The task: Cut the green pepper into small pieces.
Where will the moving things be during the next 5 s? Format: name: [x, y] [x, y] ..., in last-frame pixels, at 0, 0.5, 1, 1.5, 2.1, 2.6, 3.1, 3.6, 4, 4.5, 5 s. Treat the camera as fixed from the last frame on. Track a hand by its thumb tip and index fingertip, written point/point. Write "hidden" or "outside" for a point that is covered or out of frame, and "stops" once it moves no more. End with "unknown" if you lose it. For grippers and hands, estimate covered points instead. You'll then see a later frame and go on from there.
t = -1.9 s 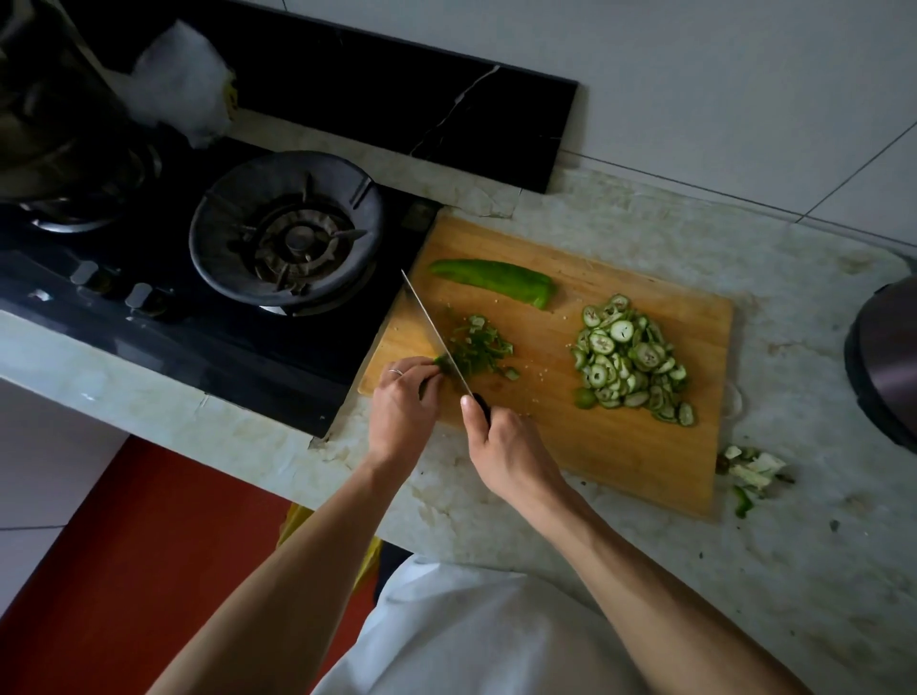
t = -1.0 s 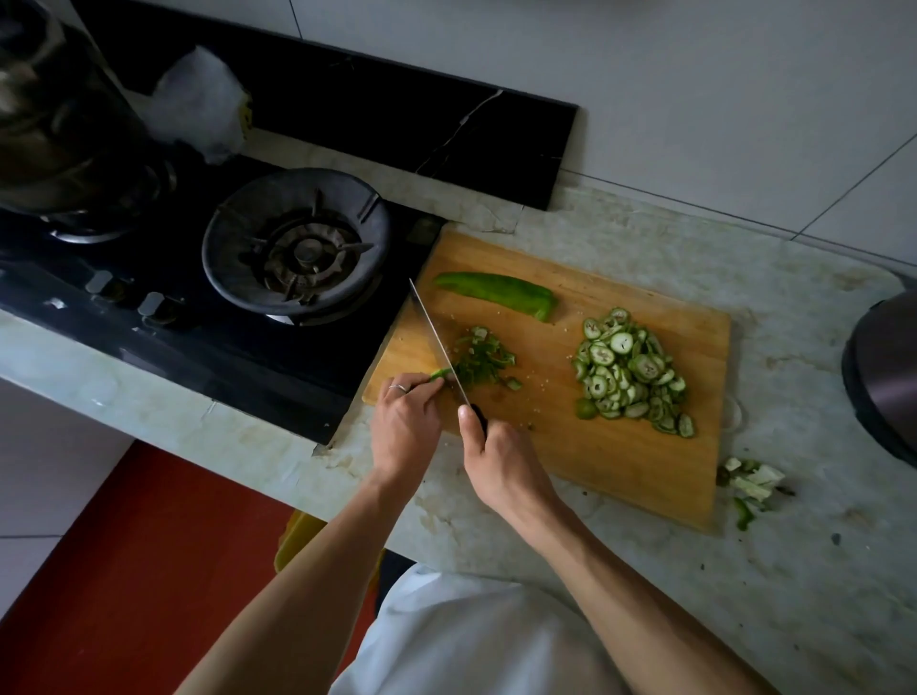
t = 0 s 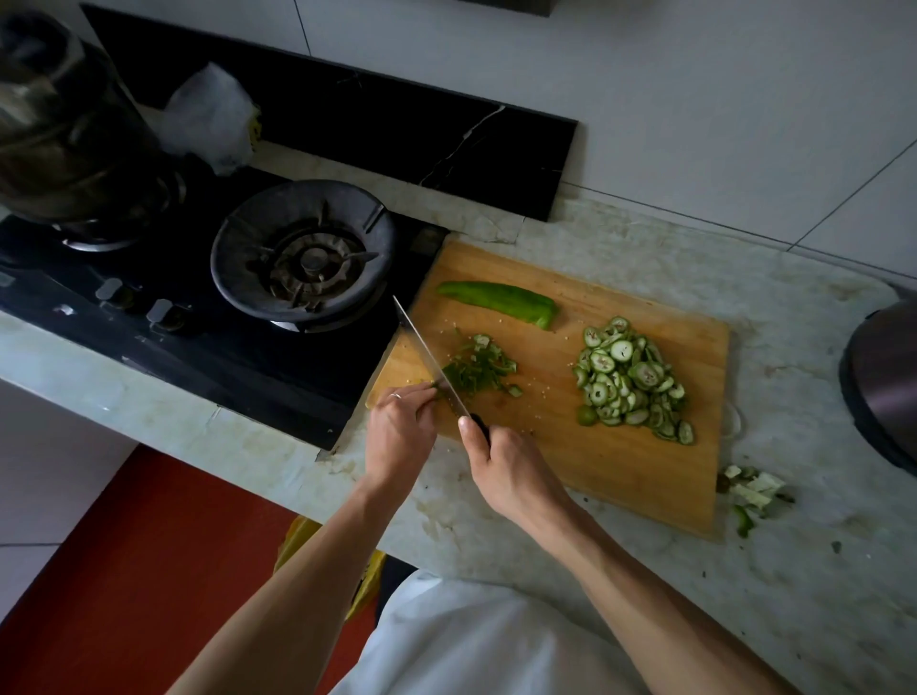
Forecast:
cleaver with black handle: [434, 363] [433, 357] [433, 361] [438, 361] [436, 359] [426, 373] [427, 368] [424, 364] [424, 373] [414, 367] [421, 374]
right hand: [462, 416]/[475, 460] [454, 404]/[462, 447] [457, 412]/[469, 454] [468, 410]/[478, 451] [461, 413]/[472, 456] [455, 424]/[472, 471] [458, 419]/[477, 469] [447, 414]/[463, 460] [453, 426]/[472, 473] [442, 416]/[460, 456] [453, 427]/[474, 470]

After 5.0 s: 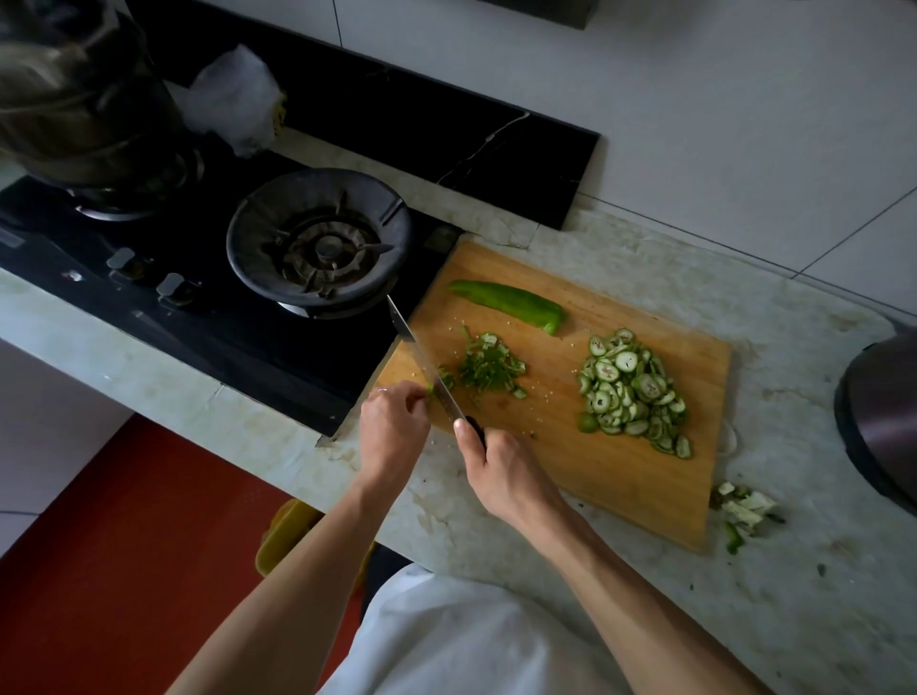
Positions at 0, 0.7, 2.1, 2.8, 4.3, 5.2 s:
cleaver with black handle: [431, 367] [423, 364] [485, 357] [530, 348] [589, 309] [570, 303]
long green pepper half: [510, 301] [510, 301] [510, 301] [510, 301] [540, 307] [555, 325]
short green pepper piece: [434, 390] [434, 391] [457, 377] hidden hidden hidden
left hand: [415, 401]/[427, 391] [409, 407]/[424, 400] [458, 391]/[447, 386] [456, 360]/[445, 331] [528, 297]/[532, 295] [531, 313]/[543, 293]
right hand: [458, 421]/[476, 466] [449, 418]/[463, 459] [507, 404]/[524, 459] [550, 403]/[556, 443] [598, 343]/[580, 399] [578, 350]/[569, 390]

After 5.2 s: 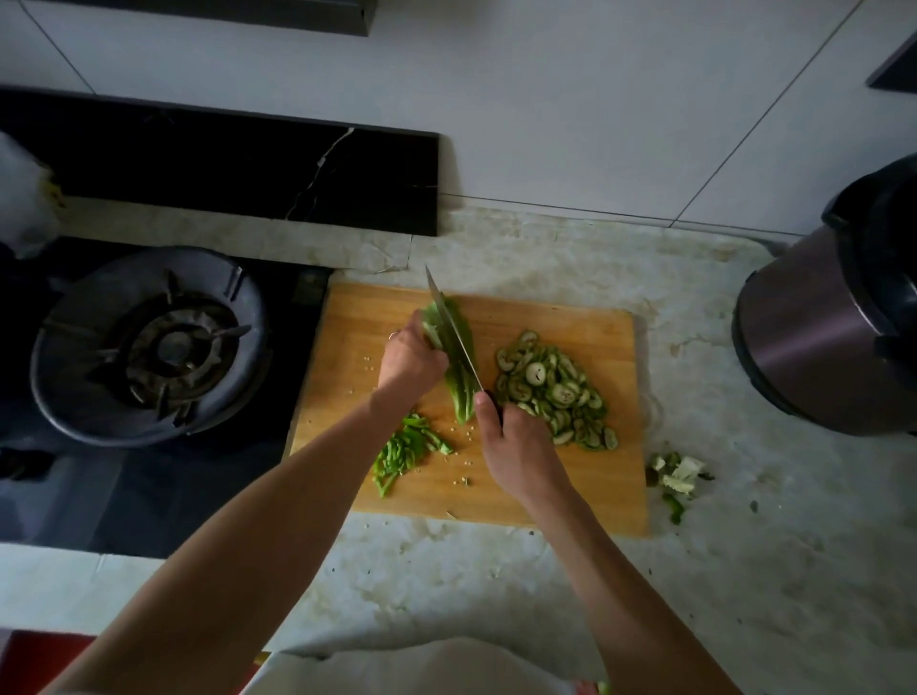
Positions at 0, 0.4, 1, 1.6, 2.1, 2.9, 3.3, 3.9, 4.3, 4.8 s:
cleaver with black handle: [460, 340] [459, 332] [439, 335] [467, 366] [464, 336] [478, 313] [446, 271] [409, 275] [453, 294] [469, 288]
long green pepper half: [456, 355] [457, 354] [453, 359] [452, 374] [454, 387] [428, 366] [395, 388] [383, 391] [416, 357] [422, 365]
left hand: [426, 353]/[434, 324] [426, 355]/[438, 327] [430, 358]/[435, 328] [427, 366]/[419, 312] [434, 368]/[425, 327] [398, 328]/[398, 304] [380, 347]/[391, 328] [360, 349]/[364, 330] [370, 338]/[362, 329] [375, 352]/[380, 342]
right hand: [481, 392]/[487, 429] [476, 382]/[484, 428] [454, 377]/[466, 416] [484, 429]/[490, 474] [481, 378]/[483, 431] [482, 370]/[499, 416] [456, 347]/[472, 350] [435, 350]/[448, 351] [462, 365]/[481, 369] [478, 370]/[486, 370]

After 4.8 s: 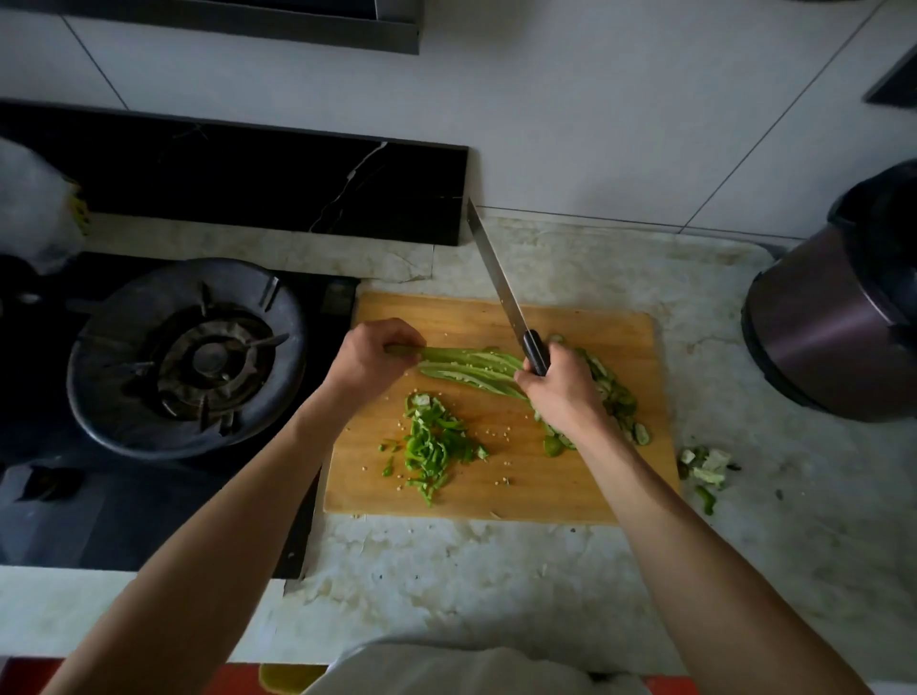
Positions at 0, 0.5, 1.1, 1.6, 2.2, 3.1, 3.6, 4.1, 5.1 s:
cleaver with black handle: [506, 291] [505, 310] [495, 300] [463, 404] [445, 470] [447, 417] [506, 351] [509, 345] [444, 432]
long green pepper half: [463, 367] [479, 371] [413, 346] [363, 451] [354, 568] [378, 550] [418, 484] [404, 462] [399, 505]
pile of chopped green pepper: [433, 443] [433, 443] [433, 443] [433, 443] [434, 422] [443, 382] [445, 401] stops
left hand: [414, 356]/[421, 346] [424, 384]/[430, 364] [416, 359]/[410, 339] [376, 403]/[370, 412] [345, 496]/[347, 503] [356, 483]/[356, 488] [400, 442]/[382, 442] [399, 459]/[351, 427] [424, 410]/[465, 390]
right hand: [516, 371]/[525, 370] [526, 390]/[529, 386] [511, 376]/[521, 385] [504, 442]/[514, 489] [495, 462]/[521, 506] [489, 425]/[510, 468] [521, 389]/[536, 434] [524, 392]/[530, 430] [467, 465]/[494, 442]

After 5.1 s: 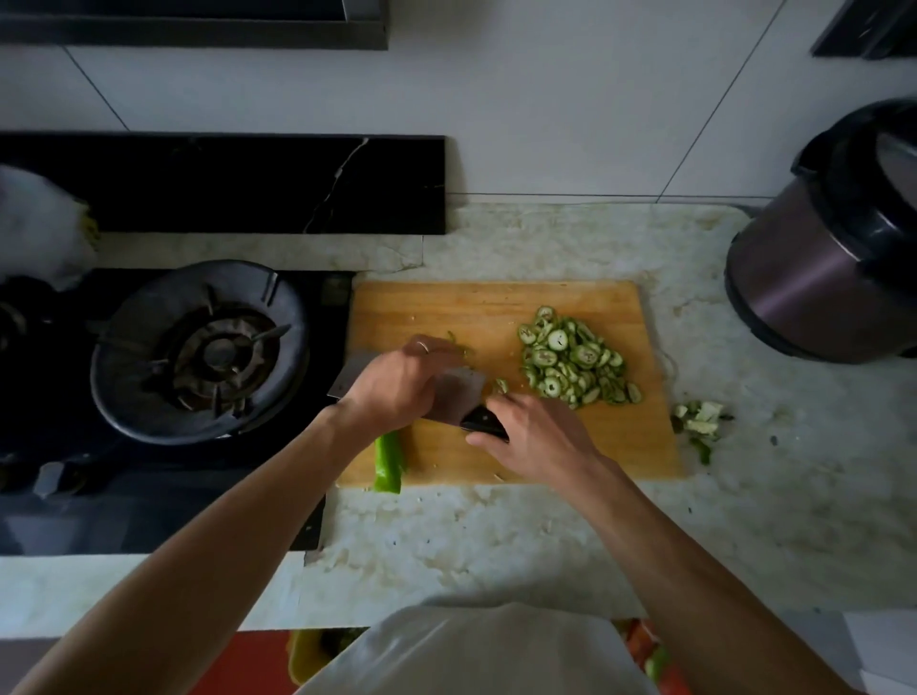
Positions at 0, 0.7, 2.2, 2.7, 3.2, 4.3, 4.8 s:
cleaver with black handle: [441, 398] [525, 363] [464, 359] [503, 353] [478, 339] [455, 402] [456, 420]
long green pepper half: [387, 447] [387, 447] [387, 447] [387, 447] [387, 431] [390, 494] [422, 502]
pile of chopped green pepper: [442, 375] [442, 375] [444, 375] [440, 358] [426, 364] stops
left hand: [421, 379]/[459, 360] [510, 457]/[517, 443] [481, 416]/[445, 364] [493, 378]/[459, 315] [399, 372]/[375, 361] [437, 446]/[426, 420] [406, 457]/[411, 424]
right hand: [465, 426]/[490, 405] [548, 412]/[556, 450] [479, 398]/[485, 434] [523, 400]/[527, 443] [503, 386]/[508, 430] [501, 448]/[531, 478] [506, 463]/[535, 492]

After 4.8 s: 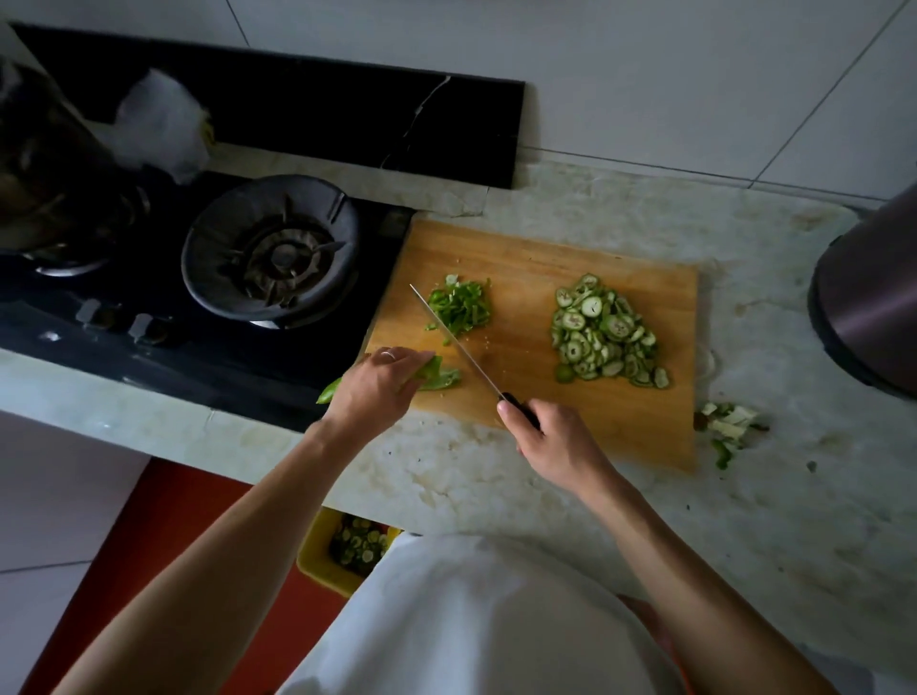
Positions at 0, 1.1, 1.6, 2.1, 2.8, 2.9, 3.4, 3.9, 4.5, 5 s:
cleaver with black handle: [464, 353] [450, 343] [451, 359] [421, 339] [418, 333] [418, 331] [423, 325] [430, 316] [421, 324] [429, 324]
long green pepper half: [390, 380] [405, 402] [407, 408] [380, 408] [387, 403] [388, 401] [388, 389] stops
left hand: [416, 381]/[427, 351] [445, 378]/[440, 361] [448, 381]/[445, 369] [412, 375]/[409, 364] [425, 369]/[421, 358] [427, 364]/[424, 355] [429, 355]/[430, 349] [428, 359]/[426, 349] [429, 359]/[427, 354] [432, 356]/[432, 347]
right hand: [501, 401]/[524, 439] [492, 379]/[522, 409] [502, 390]/[538, 417] [464, 356]/[489, 392] [468, 362]/[499, 384] [467, 362]/[498, 382] [472, 356]/[504, 379] [469, 354]/[495, 382] [461, 360]/[491, 385] [467, 365]/[486, 392]

